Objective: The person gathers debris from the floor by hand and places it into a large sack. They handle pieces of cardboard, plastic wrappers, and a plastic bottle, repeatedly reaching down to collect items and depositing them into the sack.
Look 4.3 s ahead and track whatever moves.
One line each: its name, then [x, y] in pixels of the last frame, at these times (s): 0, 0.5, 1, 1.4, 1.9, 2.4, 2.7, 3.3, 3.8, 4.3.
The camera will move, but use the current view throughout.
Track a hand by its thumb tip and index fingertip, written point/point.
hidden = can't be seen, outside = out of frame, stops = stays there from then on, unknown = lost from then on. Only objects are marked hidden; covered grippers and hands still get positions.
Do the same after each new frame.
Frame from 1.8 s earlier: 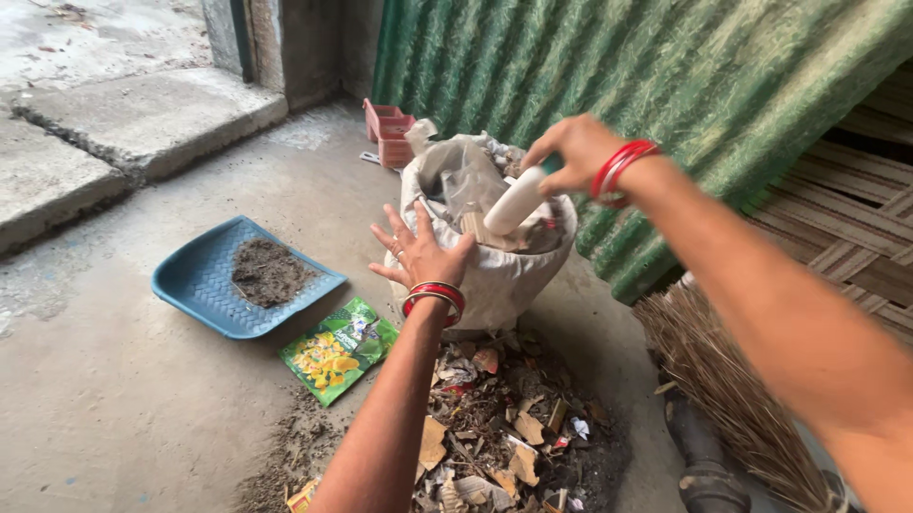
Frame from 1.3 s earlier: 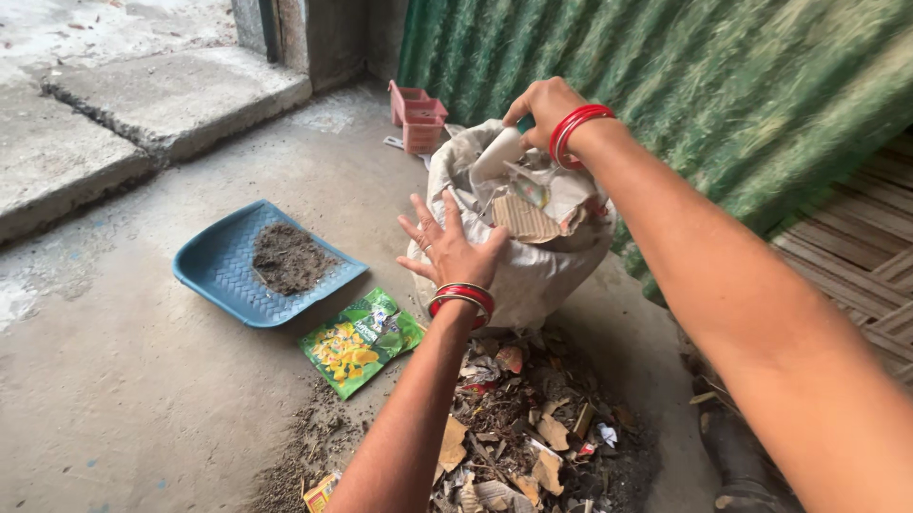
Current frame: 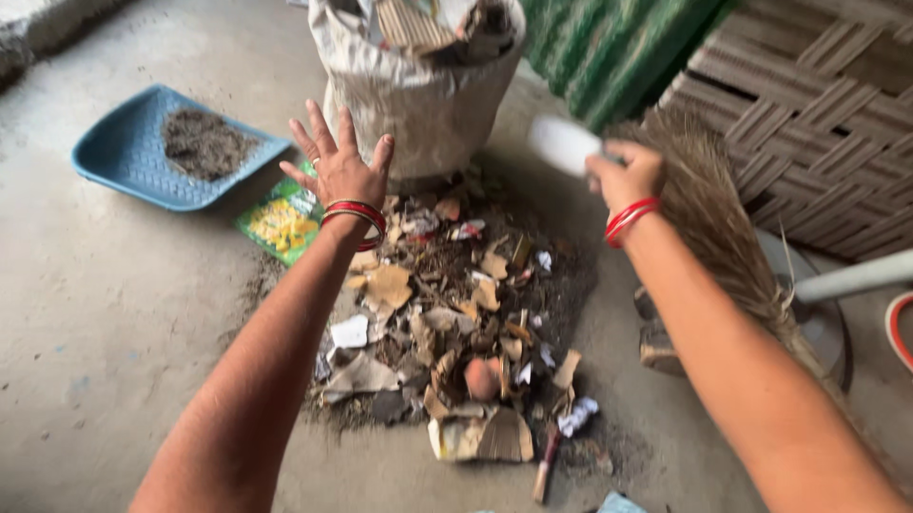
white plastic bottle with green cap: [566, 145] [570, 237] [560, 239] stops
small clay pot with rope scrap: [481, 378] [481, 378] [481, 378] [483, 379] [472, 370] [479, 346] [482, 270] outside outside outside
left hand: [391, 139]/[343, 106] [428, 214]/[401, 171] [436, 235]/[422, 191] [431, 234]/[415, 196] [423, 222]/[405, 189] [416, 216]/[396, 171] [414, 186]/[390, 134] [394, 122]/[362, 48] [395, 127]/[362, 52] [388, 131]/[360, 50]
right hand: [591, 161]/[604, 150] [572, 252]/[584, 218] [508, 387]/[476, 390] [503, 378]/[473, 394] [486, 369]/[477, 371] [490, 360]/[475, 326] [490, 291]/[483, 250] outside [385, 26]/outside [360, 17]/outside

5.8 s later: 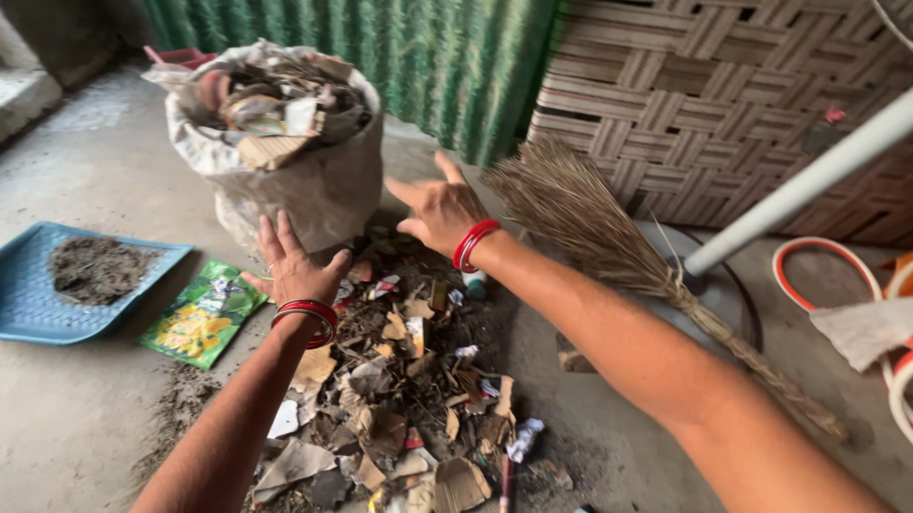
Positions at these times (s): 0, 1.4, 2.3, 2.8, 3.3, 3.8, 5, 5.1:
yellow and white carton: [415, 336] [415, 336] [426, 331] [414, 332] [411, 323] [411, 297] [397, 233] [398, 235]
tan cardboard piece: [314, 366] [314, 366] [332, 360] [352, 355] [353, 352] hidden [326, 364] [326, 364]
left hand: [349, 255]/[280, 211] [318, 324]/[273, 293] [343, 376]/[312, 349] [361, 373]/[335, 343] [370, 367]/[338, 334] [353, 334]/[317, 274] [308, 244]/[298, 169] [312, 235]/[300, 163]
right hand: [408, 229]/[392, 185] [464, 279]/[443, 260] [418, 347]/[425, 318] [417, 335]/[416, 318] [419, 325]/[419, 292] [426, 294]/[422, 259] [427, 242]/[431, 197] [426, 240]/[430, 198]

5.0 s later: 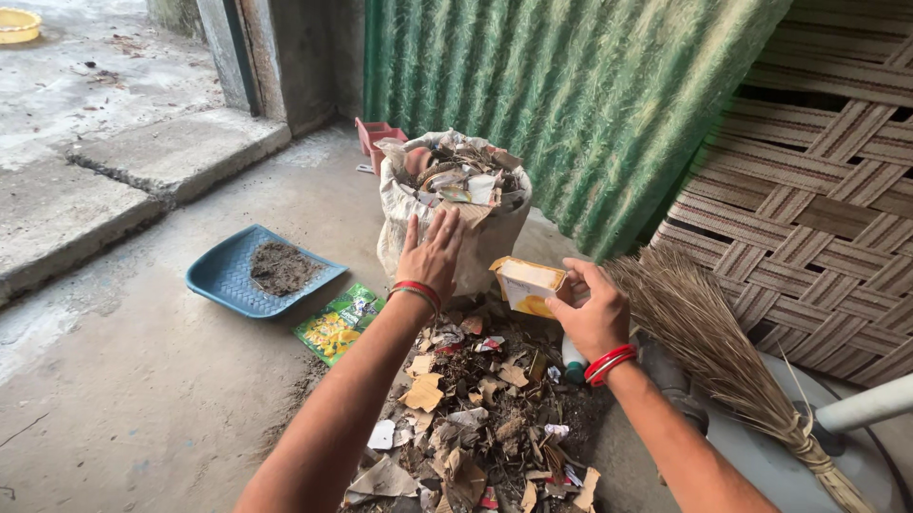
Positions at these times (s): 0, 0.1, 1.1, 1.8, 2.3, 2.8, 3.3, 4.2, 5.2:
yellow and white carton: [529, 286] [530, 288] [500, 122] [477, 157] [477, 165] [479, 164] [484, 167] [482, 168] [490, 166]
left hand: [447, 277]/[461, 217] [453, 271]/[463, 212] [461, 203]/[455, 197] [462, 201]/[456, 204] [463, 206]/[461, 204] [468, 218]/[465, 176] [479, 236]/[463, 200] [462, 253]/[460, 199] [472, 254]/[471, 195]
right hand: [552, 301]/[567, 264] [551, 300]/[565, 264] [517, 146]/[530, 109] [488, 194]/[473, 180] [498, 207]/[476, 197] [499, 217]/[496, 214] [504, 227]/[474, 199] [494, 217]/[478, 175] [516, 209]/[492, 162]

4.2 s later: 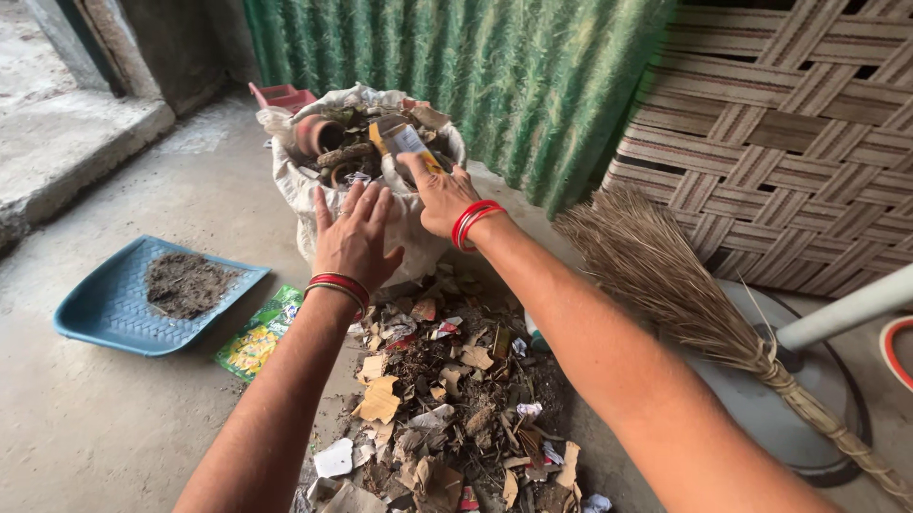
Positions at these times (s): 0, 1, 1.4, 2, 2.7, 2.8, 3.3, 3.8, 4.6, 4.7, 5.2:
yellow and white carton: [405, 145] [412, 144] [431, 155] stops
handful of cardboard scraps and debris: hidden hidden hidden hidden hidden hidden [410, 439] [424, 445] [429, 444] [430, 435] [445, 375]
left hand: [398, 252]/[384, 189] [410, 253]/[396, 183] [445, 304]/[471, 247] [371, 369]/[391, 313] [293, 454]/[294, 387] [300, 456]/[299, 391] [307, 455]/[310, 396] [311, 442]/[313, 392] [340, 415]/[339, 365] [347, 410]/[347, 358] [382, 331]/[389, 269]
right hand: [430, 201]/[403, 155] [454, 190]/[416, 137] [587, 238]/[565, 189] [521, 318]/[514, 293] [474, 498]/[380, 463] [463, 480]/[374, 445] [462, 481]/[382, 439] [467, 486]/[400, 455] [443, 435]/[412, 430] [447, 426]/[414, 417] [457, 377]/[431, 354]

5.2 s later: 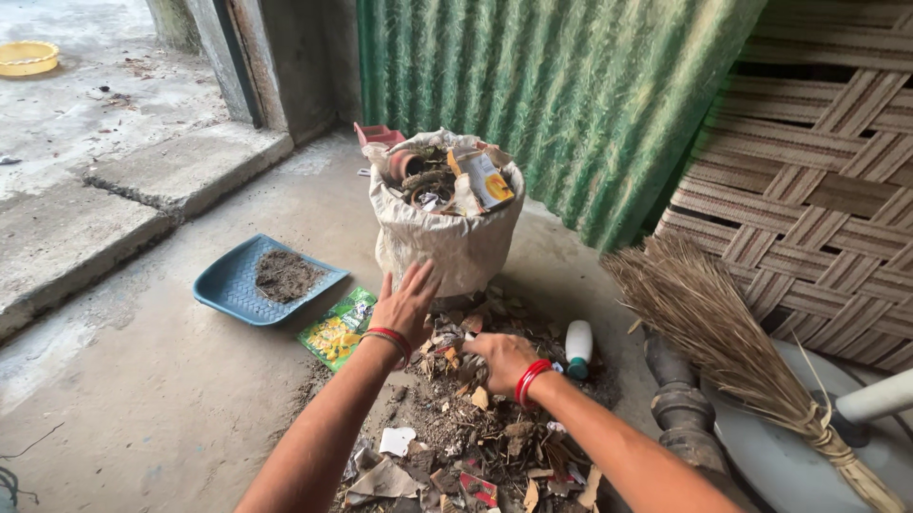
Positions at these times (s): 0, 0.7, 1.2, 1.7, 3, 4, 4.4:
handful of cardboard scraps and debris: [474, 370] [435, 158] [411, 187] [422, 189] [429, 180] [429, 189] [424, 191]
left hand: [425, 325]/[437, 273] [424, 271]/[431, 215] [417, 271]/[427, 216] [416, 269]/[427, 212] [419, 270]/[428, 217] [416, 268]/[427, 219] [416, 263]/[426, 215]
right hand: [485, 374]/[464, 351] [452, 164]/[443, 142] [432, 184]/[425, 181] [438, 220]/[413, 177] [466, 228]/[443, 207] [467, 235]/[444, 222] [461, 233]/[447, 228]

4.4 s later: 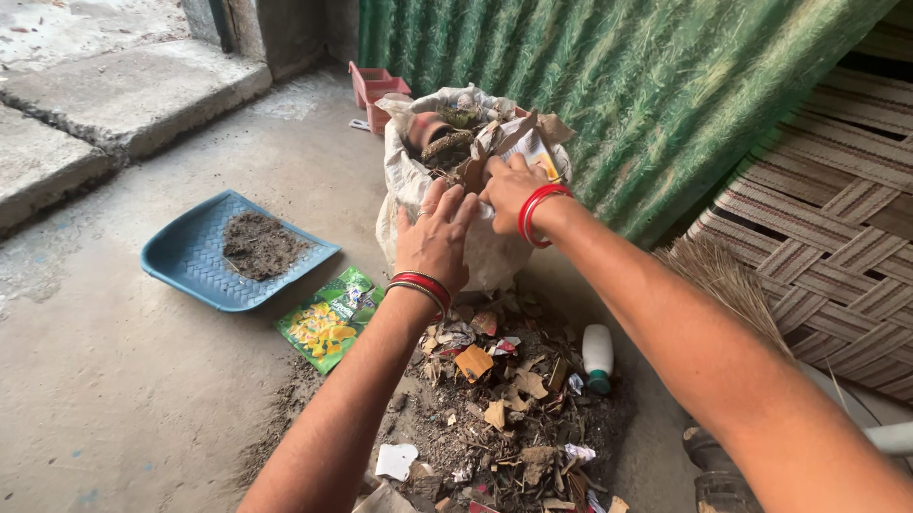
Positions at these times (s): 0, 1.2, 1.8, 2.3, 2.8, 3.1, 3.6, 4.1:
handful of cardboard scraps and debris: [475, 167] [478, 174] [476, 168] [494, 162] stops
left hand: [454, 253]/[472, 196] [454, 260]/[473, 195] [450, 263]/[471, 196] [451, 260]/[472, 195] [456, 255]/[478, 192] [435, 278]/[460, 209] [347, 375]/[342, 322] [355, 394]/[354, 362]
right hand: [505, 220]/[486, 210] [484, 175]/[481, 157] [484, 164]/[477, 133] [530, 212]/[538, 188] [521, 193]/[534, 197] [553, 224]/[561, 186] [472, 383]/[459, 358] [427, 407]/[415, 385]

